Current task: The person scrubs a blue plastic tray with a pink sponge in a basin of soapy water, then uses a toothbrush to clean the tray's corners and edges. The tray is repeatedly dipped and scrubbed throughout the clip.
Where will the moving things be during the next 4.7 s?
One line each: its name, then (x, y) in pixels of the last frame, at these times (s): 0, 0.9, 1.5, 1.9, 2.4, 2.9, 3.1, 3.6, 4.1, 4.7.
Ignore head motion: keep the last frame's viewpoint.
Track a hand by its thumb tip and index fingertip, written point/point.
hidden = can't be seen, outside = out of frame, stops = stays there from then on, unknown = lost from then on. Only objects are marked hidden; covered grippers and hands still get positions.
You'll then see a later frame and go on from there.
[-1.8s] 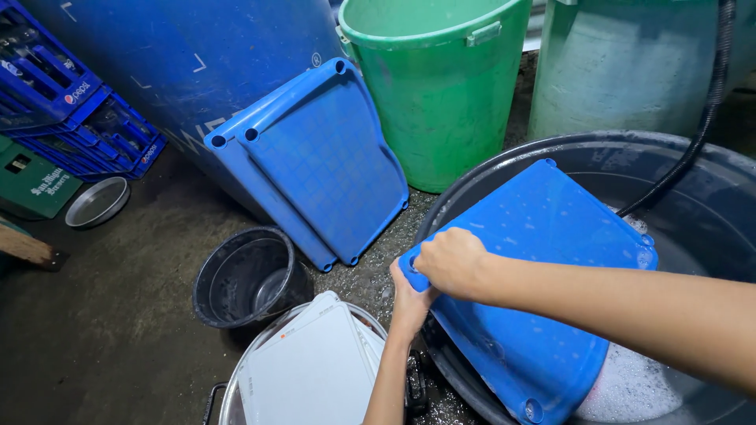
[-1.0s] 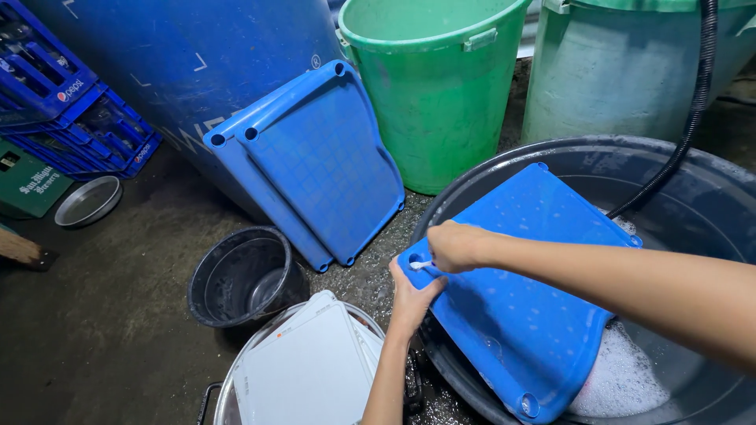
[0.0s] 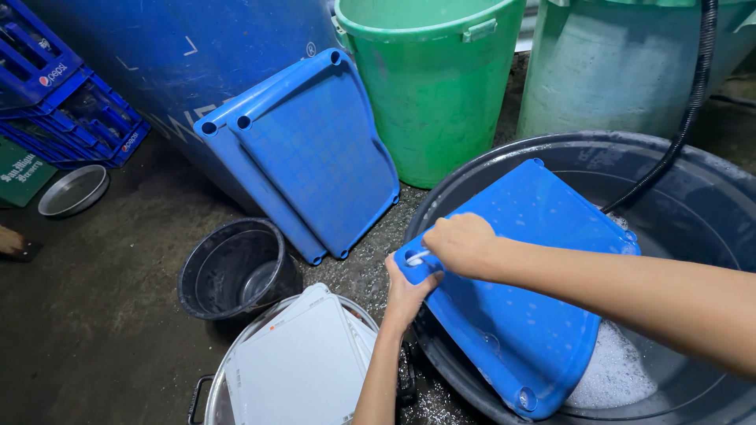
blue plastic tray: (528, 283) (526, 250) (526, 258) (525, 263) (526, 268) (528, 270) (526, 270) stops
white toothbrush: (428, 253) (430, 251) (407, 265) (406, 262) (417, 249) (428, 236) (415, 265) (423, 235) (426, 240) (419, 264)
left hand: (443, 274)/(404, 251) (421, 276)/(399, 252) (421, 278)/(399, 257) (427, 279)/(402, 255) (430, 280)/(401, 255) (434, 279)/(403, 256) (433, 280)/(402, 258) (433, 279)/(402, 258) (433, 279)/(404, 258) (440, 280)/(410, 256)
right hand: (441, 248)/(436, 248) (450, 259)/(426, 252) (421, 269)/(423, 270) (424, 278)/(430, 275) (412, 265)/(420, 261) (425, 267)/(431, 264) (433, 274)/(427, 261) (408, 256)/(412, 255) (419, 253)/(424, 251) (431, 270)/(426, 261)

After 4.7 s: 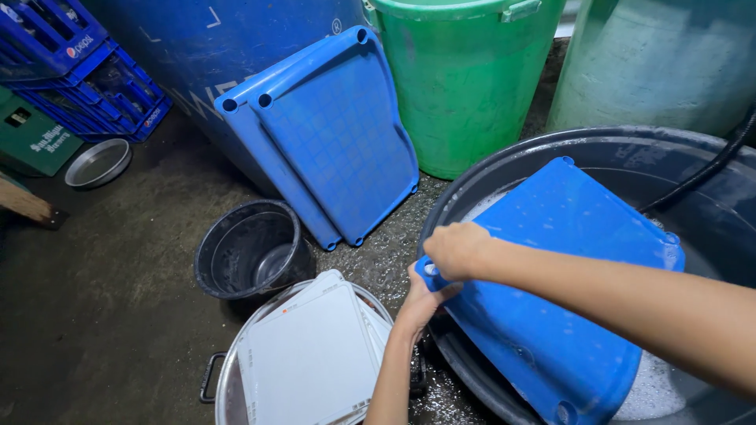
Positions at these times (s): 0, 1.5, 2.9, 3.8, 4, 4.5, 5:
white toothbrush: (441, 266) (461, 258) (441, 263) (466, 254) (464, 257) (488, 249) (511, 240)
left hand: (463, 284)/(430, 256) (460, 284)/(426, 259) (411, 264)/(425, 251) (414, 266)/(427, 258) (411, 262)/(429, 257) (409, 260)/(428, 258) (432, 254)/(431, 256)
right hand: (453, 273)/(448, 263) (468, 257)/(467, 250) (450, 260)/(440, 257) (479, 261)/(467, 255) (473, 269)/(462, 260) (452, 258)/(447, 255) (524, 250)/(520, 238)

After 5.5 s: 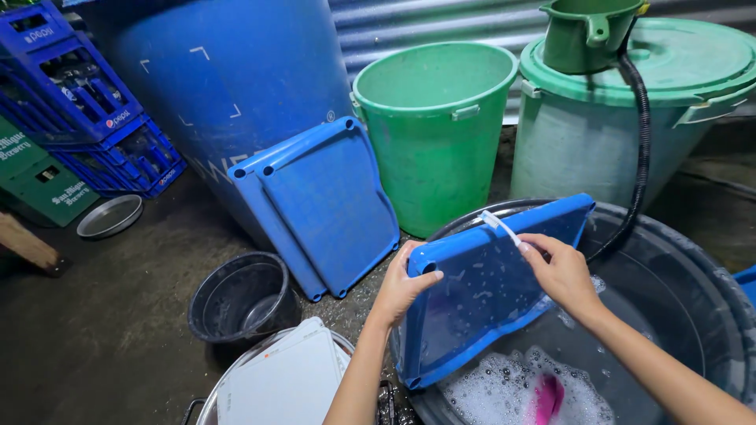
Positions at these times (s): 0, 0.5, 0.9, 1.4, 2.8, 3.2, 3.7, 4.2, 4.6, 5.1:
blue plastic tray: (490, 287) (489, 283) (483, 276) (470, 294) (474, 295) (472, 295) (479, 293) (482, 292) (483, 310) (511, 293)
white toothbrush: (510, 234) (440, 277) (451, 255) (461, 272) (433, 287) (417, 287) (412, 313) (435, 304) (482, 341) (557, 275)
left hand: (441, 276)/(434, 253) (442, 280)/(423, 250) (444, 276)/(425, 244) (429, 294)/(413, 267) (419, 315)/(401, 289) (419, 312)/(400, 289) (419, 318)/(400, 296) (412, 322)/(403, 297) (428, 302)/(412, 323) (467, 343)/(452, 313)
right hand: (521, 246)/(521, 236) (460, 283)/(448, 266) (471, 269)/(456, 253) (466, 290)/(445, 273) (427, 298)/(430, 296) (409, 309)/(409, 302) (427, 326)/(431, 326) (431, 315)/(433, 310) (491, 351)/(487, 363) (540, 277)/(544, 297)

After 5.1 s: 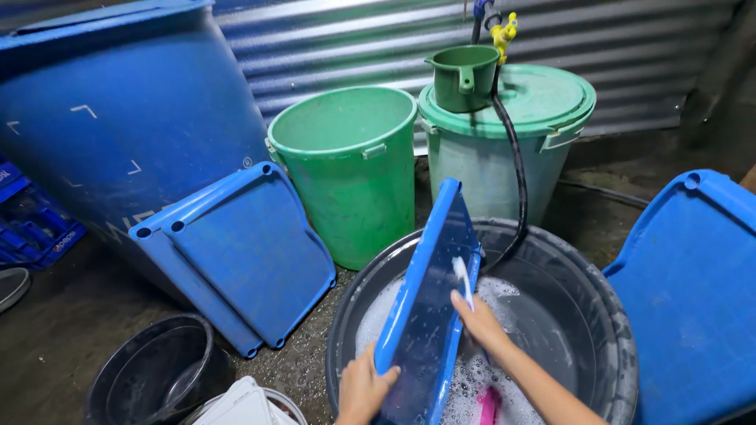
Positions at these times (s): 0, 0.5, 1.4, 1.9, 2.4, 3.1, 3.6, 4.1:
blue plastic tray: (431, 313) (452, 290) (370, 343) (358, 327) (374, 306) (386, 311) (388, 317) (389, 319)
white toothbrush: (467, 289) (484, 204) (348, 373) (325, 362) (332, 358) (325, 374) (337, 364) (337, 349)
left hand: (397, 369)/(381, 342) (447, 387)/(427, 367) (274, 337)/(289, 339) (281, 346)/(289, 332) (297, 328)/(305, 312) (302, 339)/(312, 325) (298, 341)/(312, 326) (291, 343)/(309, 331)
right hand: (453, 293)/(460, 311) (450, 234)/(481, 225) (350, 397)/(359, 366) (339, 373)/(321, 354) (329, 369)/(330, 367) (334, 376)/(329, 374) (339, 362)/(336, 365) (344, 353)/(333, 341)

